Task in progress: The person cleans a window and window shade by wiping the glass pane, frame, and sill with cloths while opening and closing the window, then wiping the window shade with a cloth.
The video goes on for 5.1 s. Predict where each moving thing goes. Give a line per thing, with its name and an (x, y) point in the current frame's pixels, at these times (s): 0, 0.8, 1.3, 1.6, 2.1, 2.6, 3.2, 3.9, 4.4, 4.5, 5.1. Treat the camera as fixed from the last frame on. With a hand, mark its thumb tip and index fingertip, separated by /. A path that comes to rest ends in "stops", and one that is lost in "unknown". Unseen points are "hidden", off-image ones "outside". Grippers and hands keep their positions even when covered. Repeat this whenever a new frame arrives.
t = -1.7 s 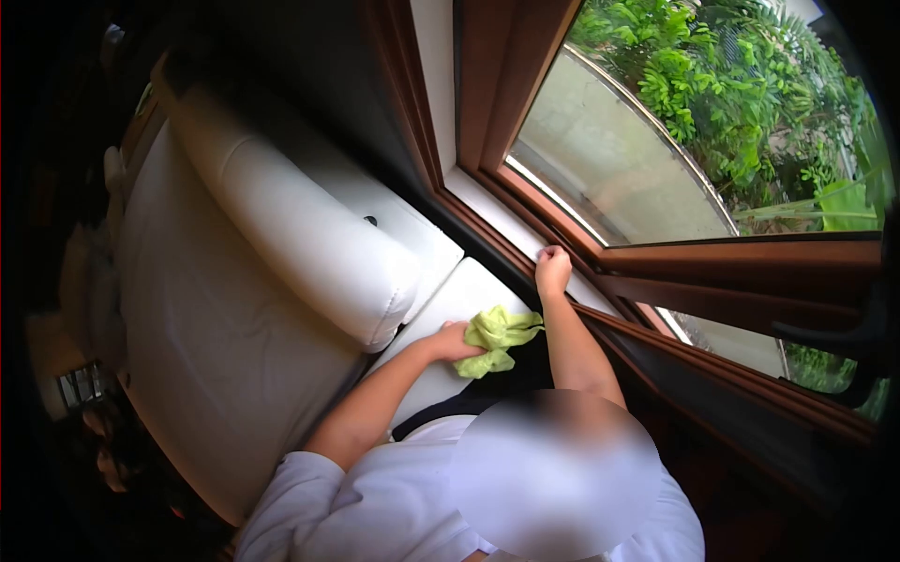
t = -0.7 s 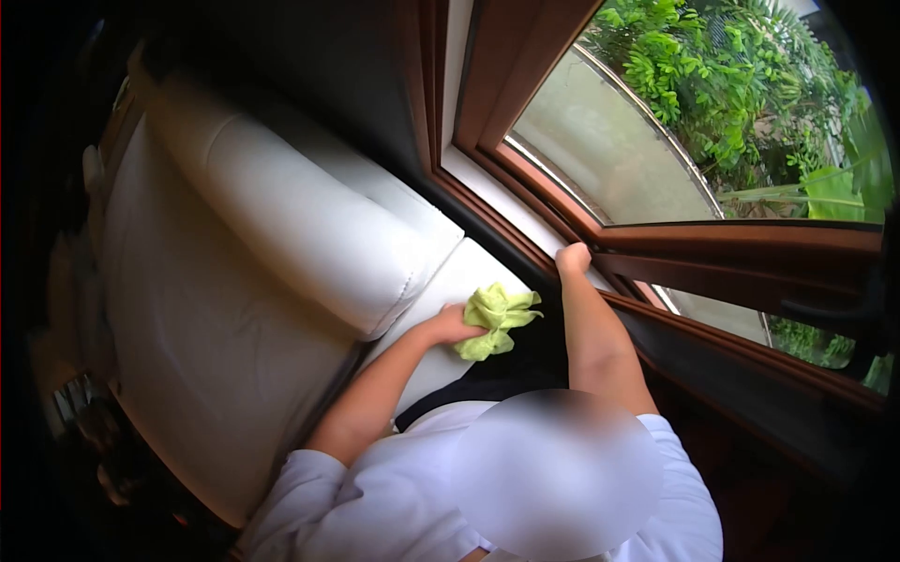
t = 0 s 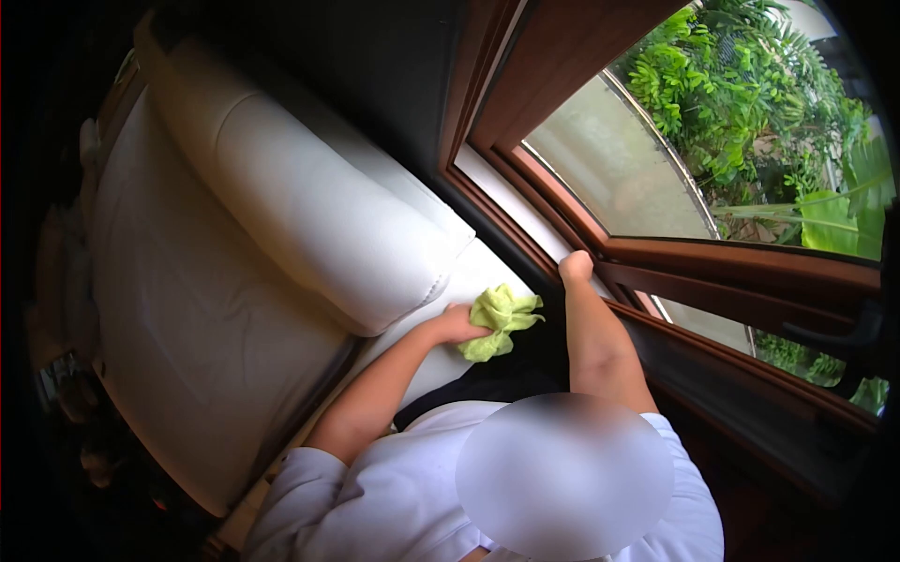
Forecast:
lime green cloth: (501, 320) (498, 318) (497, 319) (495, 318) (532, 297) (520, 254) (562, 339) (546, 426) (537, 448) (534, 445) (557, 459)
left hand: (493, 333)/(489, 318) (492, 332)/(487, 318) (491, 332)/(484, 318) (490, 331)/(484, 318) (497, 294)/(484, 275) (484, 321)/(483, 281) (483, 316)/(485, 283) (560, 275)/(554, 270) (558, 280)/(558, 271) (557, 278)/(556, 268) (538, 379)/(576, 356)
right hand: (571, 259)/(568, 260) (552, 293)/(557, 278) (550, 274)/(554, 265) (554, 271)/(558, 271) (544, 319)/(549, 287) (523, 274)/(522, 245) (563, 357)/(560, 340) (554, 448)/(560, 436) (542, 463)/(549, 454) (541, 462)/(549, 452) (552, 465)/(557, 461)

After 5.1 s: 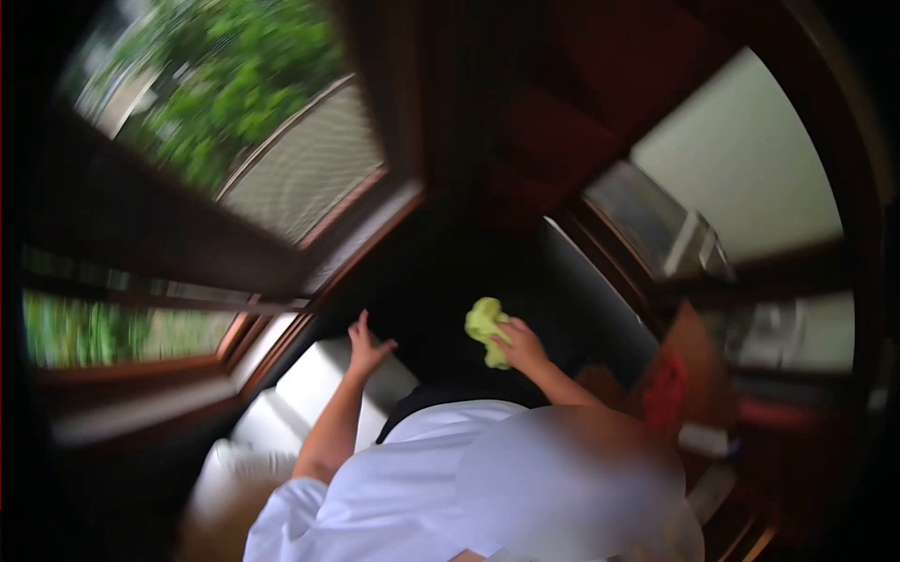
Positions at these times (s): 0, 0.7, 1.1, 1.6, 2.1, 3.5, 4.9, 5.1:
lime green cloth: (488, 329) (650, 354) (714, 374) hidden hidden hidden hidden hidden
red cloth: (664, 392) (686, 379) (741, 396) (427, 362) (267, 404) (240, 400) (268, 357) (269, 361)
left hand: (391, 345)/(363, 309) (646, 362)/(634, 356) (720, 363)/(713, 385) (391, 334)/(398, 319) (301, 385)/(292, 384) (312, 389)/(290, 381) unknown
right hand: (492, 338)/(497, 325) (672, 392)/(691, 388) (745, 408)/(746, 389) (484, 267)/(465, 287) (278, 380)/(264, 361) (253, 393)/(240, 386) (299, 337)/(289, 327) (295, 339)/(286, 331)

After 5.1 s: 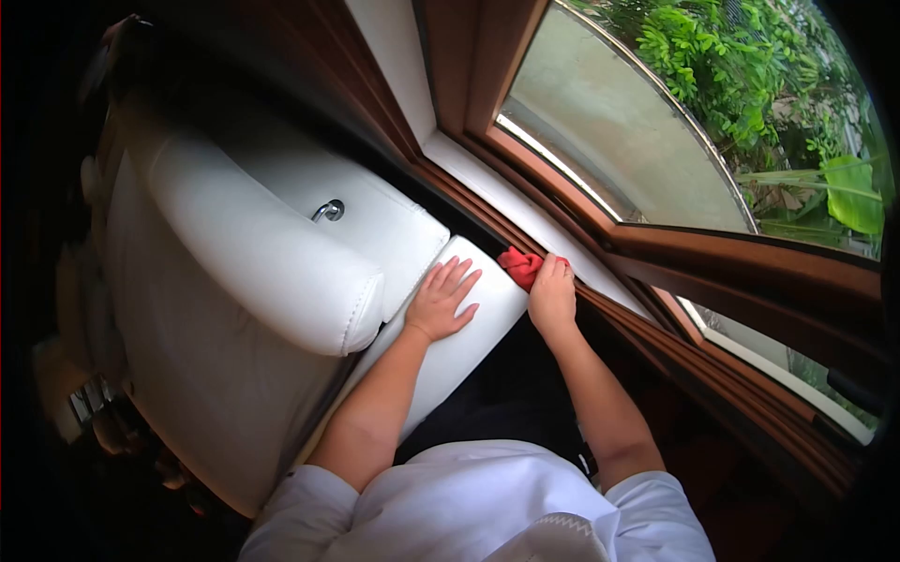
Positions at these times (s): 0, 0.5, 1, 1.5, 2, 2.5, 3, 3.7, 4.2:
red cloth: (523, 267) (516, 263) (508, 257) (563, 338) (558, 340) (456, 183) (431, 186) (525, 261) (483, 225)
right hand: (542, 276)/(550, 259) (531, 270)/(534, 252) (527, 256)/(522, 241) (597, 333)/(597, 327) (584, 334)/(582, 324) (444, 216)/(433, 180) (445, 209)/(438, 173) (528, 278)/(531, 250) (486, 251)/(493, 216)

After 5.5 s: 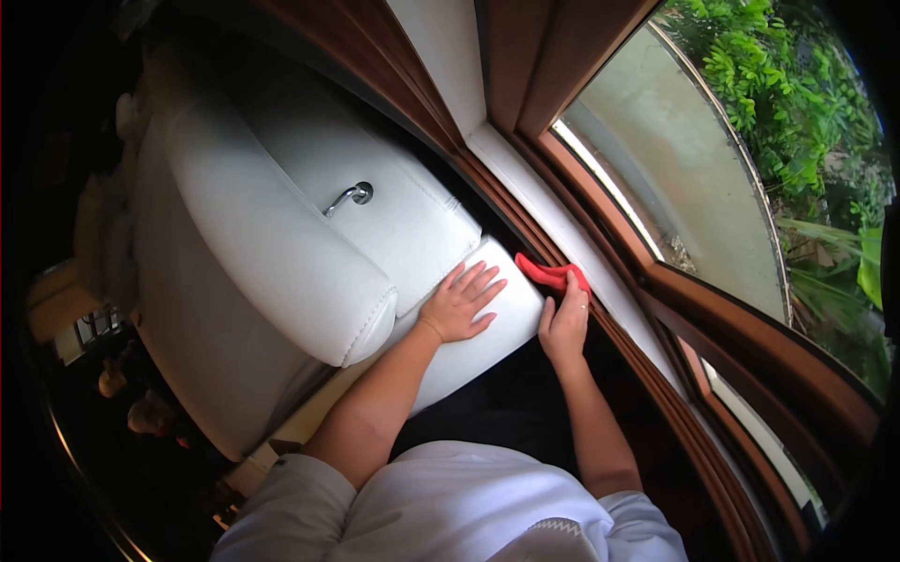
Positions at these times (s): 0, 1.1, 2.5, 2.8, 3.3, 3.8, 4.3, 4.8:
red cloth: (551, 275) (550, 276) (542, 267) (499, 208) (448, 174) hidden hidden hidden
left hand: (492, 315)/(504, 282) (491, 315)/(505, 283) (491, 316)/(504, 283) (489, 317)/(499, 284) (491, 316)/(502, 283) (493, 321)/(501, 286) (530, 385)/(552, 348) unknown
right hand: (552, 299)/(574, 271) (554, 305)/(578, 275) (528, 295)/(545, 262) (488, 232)/(497, 201) (459, 188)/(455, 162) unknown

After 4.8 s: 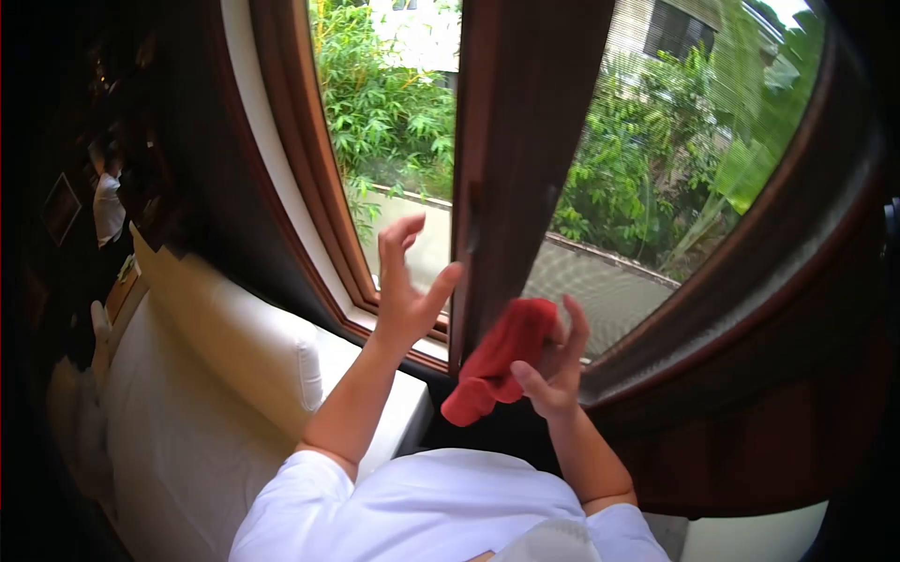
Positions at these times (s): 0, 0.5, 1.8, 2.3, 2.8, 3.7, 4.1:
red cloth: (503, 358) (675, 426) (678, 392) (608, 429) (601, 411) (556, 412) (561, 394)
brown-framed sliding mesh window screen: (668, 155) (606, 180) (630, 168) (495, 165) (420, 144) (484, 221) (484, 221)
left hand: (452, 262)/(420, 219) (406, 189)/(368, 172) (757, 339)/(774, 321) (663, 306)/(666, 284) (551, 221)/(581, 198) (541, 298)/(549, 293) (534, 309)/(541, 307)
right hand: (515, 364)/(567, 296) (702, 401)/(734, 377) (643, 308)/(646, 299) (635, 348)/(629, 357) (619, 379)/(629, 372) (561, 400)/(579, 393) (563, 402)/(565, 396)

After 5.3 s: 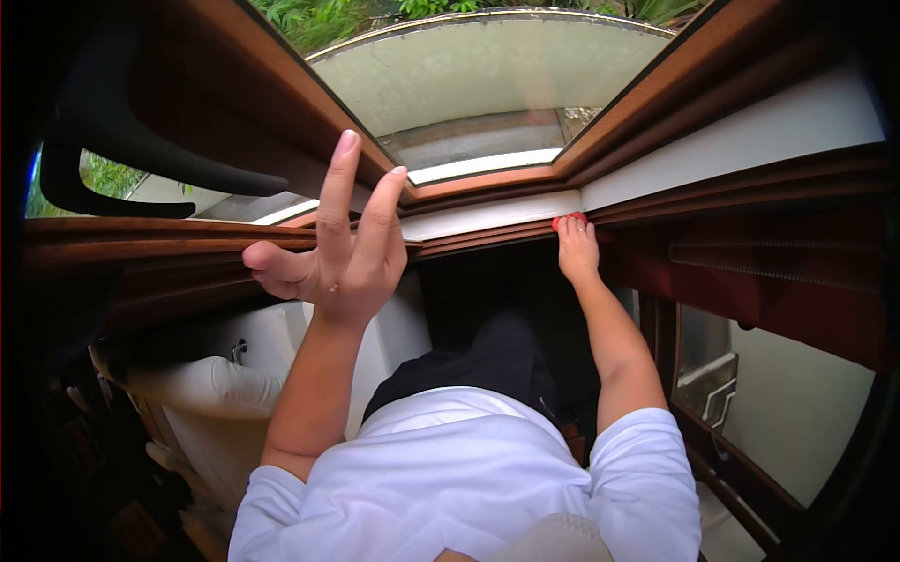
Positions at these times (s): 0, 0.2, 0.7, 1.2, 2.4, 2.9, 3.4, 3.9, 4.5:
red cloth: (567, 221) (563, 233) (447, 246) (563, 224) (439, 246) (449, 263) (460, 282) (482, 279) (440, 248)
left hand: (363, 196)/(388, 179) (364, 197)/(384, 179) (366, 198)/(389, 183) (368, 193)/(390, 178) (372, 195)/(388, 183) (379, 197)/(382, 178) (380, 199)/(390, 183) (385, 197)/(397, 179) (421, 228)/(426, 213)
right hand: (565, 240)/(565, 216) (555, 268)/(557, 234) (454, 270)/(444, 246) (567, 236)/(570, 222) (437, 276)/(430, 253) (430, 259)/(428, 244) (478, 290)/(473, 285) (474, 276)/(478, 278) (434, 258)/(439, 259)

